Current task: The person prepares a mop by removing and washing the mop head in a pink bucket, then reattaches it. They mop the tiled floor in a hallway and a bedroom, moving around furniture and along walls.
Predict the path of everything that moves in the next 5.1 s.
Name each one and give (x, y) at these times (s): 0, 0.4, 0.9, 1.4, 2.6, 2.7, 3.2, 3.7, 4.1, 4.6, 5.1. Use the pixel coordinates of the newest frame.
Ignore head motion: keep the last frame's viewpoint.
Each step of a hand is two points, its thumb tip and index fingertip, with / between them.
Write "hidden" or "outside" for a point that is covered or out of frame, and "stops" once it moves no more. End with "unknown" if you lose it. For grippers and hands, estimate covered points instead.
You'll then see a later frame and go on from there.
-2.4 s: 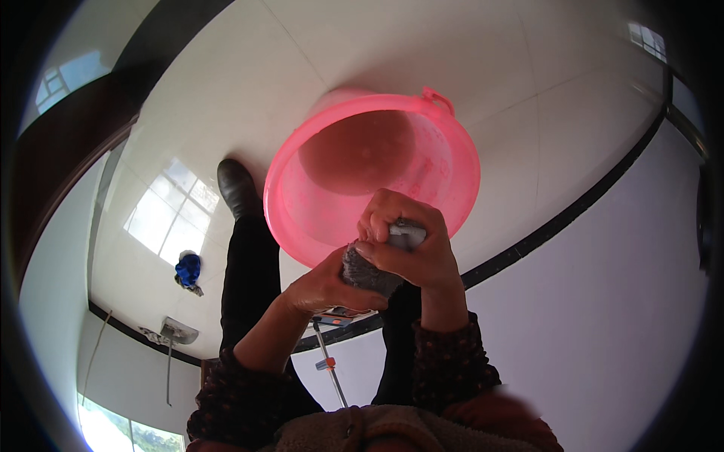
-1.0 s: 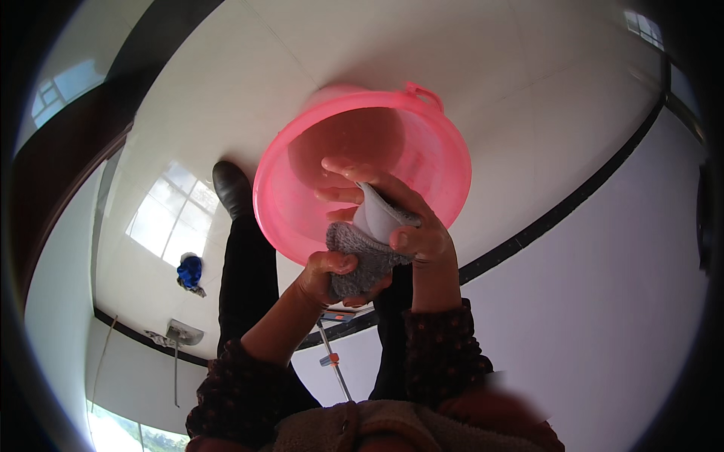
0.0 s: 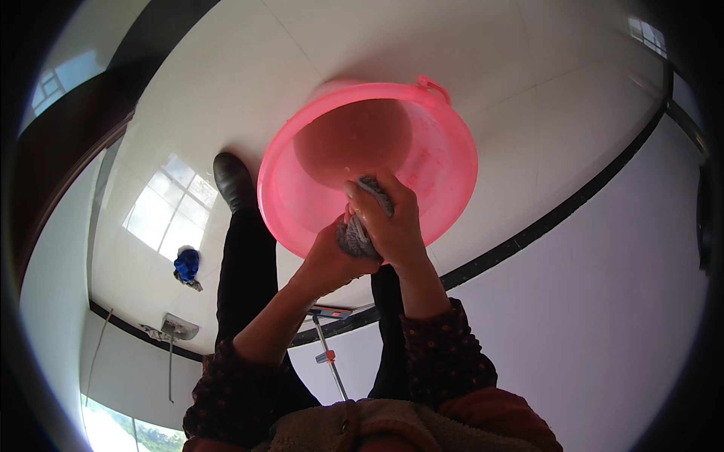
gray microfiber mop pad: (361, 224) (355, 211) (349, 194) (360, 267) outside outside outside outside outside outside outside
gray and orange flat mop: (328, 356) (328, 356) (328, 356) (328, 356) (328, 356) (328, 356) (328, 356) (328, 356) (328, 356) outside (382, 416)
left hand: (380, 266)/(374, 235) (381, 241)/(366, 213) (374, 227)/(346, 194) (353, 301)/(341, 240) unknown
right hand: (348, 191)/(352, 190) (339, 188)/(347, 189) (333, 182)/(345, 182) (387, 241)/(410, 185) outside outside outside outside outside outside outside

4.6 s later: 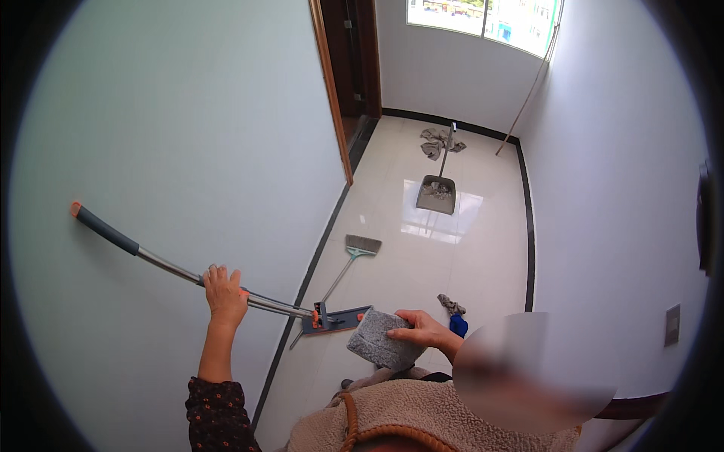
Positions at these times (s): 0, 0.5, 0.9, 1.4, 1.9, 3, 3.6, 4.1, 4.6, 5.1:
gray microfiber mop pad: (381, 340) (418, 342) (391, 339) (369, 290) (351, 341) hidden (431, 254) (350, 377) (261, 367) (258, 364)
gray and orange flat mop: (226, 290) (240, 316) (253, 372) (329, 309) (322, 313) (301, 347) (301, 329) (303, 353) (297, 396) (300, 394)
left hand: (243, 296)/(236, 277) (226, 324)/(219, 316) (232, 401)/(220, 398) (249, 414)/(249, 410) (258, 381)/(252, 372) (234, 274)/(224, 268) (318, 314)/(314, 310) (332, 327)/(326, 312) (335, 323)/(330, 316) (333, 320)/(329, 315)
right hand: (389, 335)/(384, 327) (420, 333)/(421, 329) (388, 317)/(394, 325) (379, 256)/(362, 252) (317, 311)/(323, 307) (327, 359)/(317, 348) (449, 218)/(440, 206) (381, 333)/(341, 331) (237, 335)/(222, 338) (239, 341)/(218, 333)

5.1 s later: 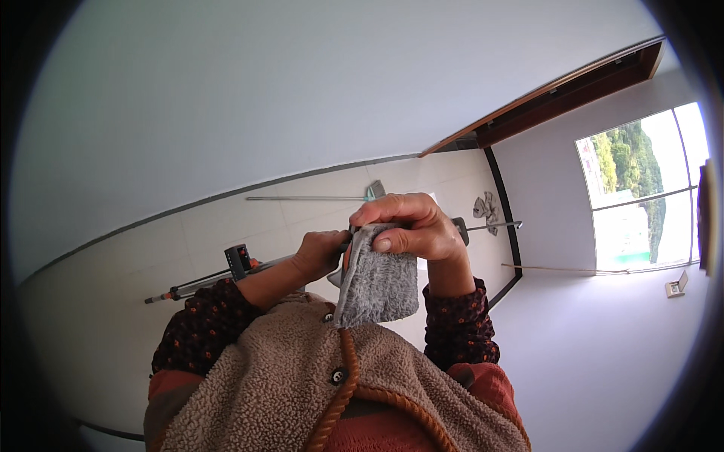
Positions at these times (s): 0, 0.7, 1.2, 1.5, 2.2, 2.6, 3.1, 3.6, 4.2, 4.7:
gray microfiber mop pad: (378, 280) (384, 264) (371, 254) (363, 235) (386, 209) (376, 216) (386, 217) (384, 209) (370, 190) (260, 145)
gray and orange flat mop: (255, 269) (254, 267) (256, 265) (254, 260) (259, 249) (257, 251) (255, 248) (252, 243) (252, 241) (250, 227)
left hand: (345, 248)/(347, 242) (345, 248)/(346, 240) (350, 245)/(351, 237) (345, 236)/(346, 227) (354, 225)/(354, 215) (354, 225)/(351, 215) (346, 217)/(344, 208) (342, 207)/(340, 196) (343, 211)/(343, 195) (299, 176)/(301, 153)
right hand: (377, 244)/(356, 213) (389, 235)/(387, 200) (377, 225)/(378, 183) (360, 275)/(395, 207) (381, 257)/(386, 245) (363, 268)/(360, 260) (372, 273)/(368, 262) (365, 267)/(363, 262) (353, 270)/(362, 240) (365, 258)/(380, 249)

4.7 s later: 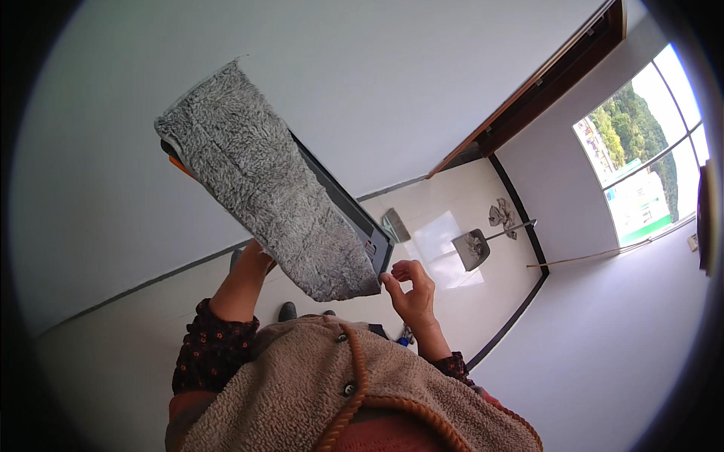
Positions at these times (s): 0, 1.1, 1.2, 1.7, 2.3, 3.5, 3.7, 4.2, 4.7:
gray microfiber mop pad: (266, 190) (312, 190) (310, 187) (313, 199) (301, 203) (297, 184) (336, 181) (310, 183) (371, 139)
gray and orange flat mop: (267, 266) (258, 282) (258, 282) (272, 289) (269, 296) (276, 296) (294, 300) (280, 288) (333, 265)
left hand: (307, 213)/(304, 191) (310, 206)/(310, 186) (310, 204)/(309, 185) (294, 195)/(294, 175) (216, 250)/(213, 232) (314, 229)/(316, 213) (359, 243)/(361, 226) (338, 231)/(339, 214) (420, 186)/(432, 175)
right hand: (379, 280)/(392, 269) (429, 276)/(416, 267) (418, 275)/(405, 268) (407, 282)/(395, 288) (394, 281)/(389, 289) (419, 247)/(432, 217) (386, 245)/(393, 164) (328, 279)/(328, 226) (302, 297)/(309, 256)

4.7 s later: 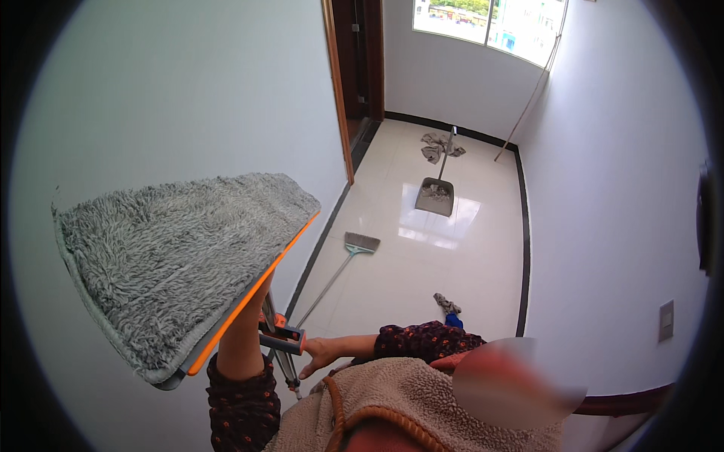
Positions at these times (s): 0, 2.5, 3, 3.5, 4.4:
gray and orange flat mop: (281, 345) (393, 90) (470, 40) outside (649, 121)
right hand: (302, 377)/(281, 344) (446, 122)/(451, 131) outside (414, 206)/(407, 223) (468, 414)/(463, 415)

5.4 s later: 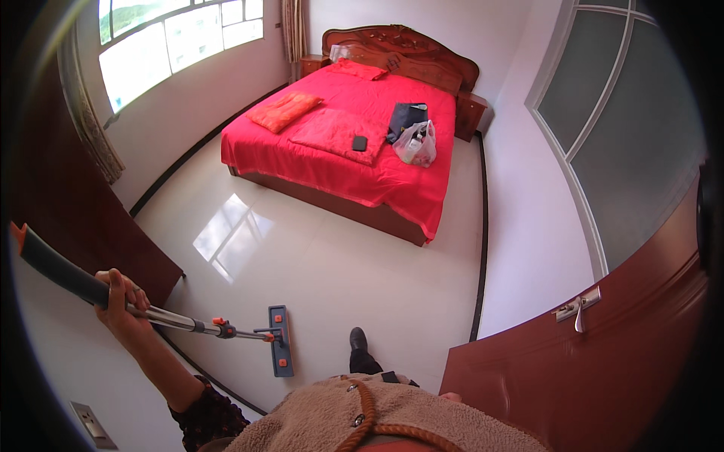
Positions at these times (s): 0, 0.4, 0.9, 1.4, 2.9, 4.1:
gray and orange flat mop: (199, 325) (197, 242) (191, 189) (219, 175) (240, 180) (250, 175)
black smartphone: (360, 144) (360, 144) (360, 144) (360, 144) (352, 177) (351, 183)
left hand: (107, 269)/(116, 289) (118, 201)/(122, 215) (140, 162)/(142, 170) (171, 141)/(174, 143) (210, 137)/(213, 138) (228, 132)/(230, 136)
right hand: (438, 398)/(435, 400) (388, 287)/(385, 286) (333, 227)/(334, 227) (345, 187)/(353, 184) (347, 192)/(363, 191) (346, 197)/(360, 196)

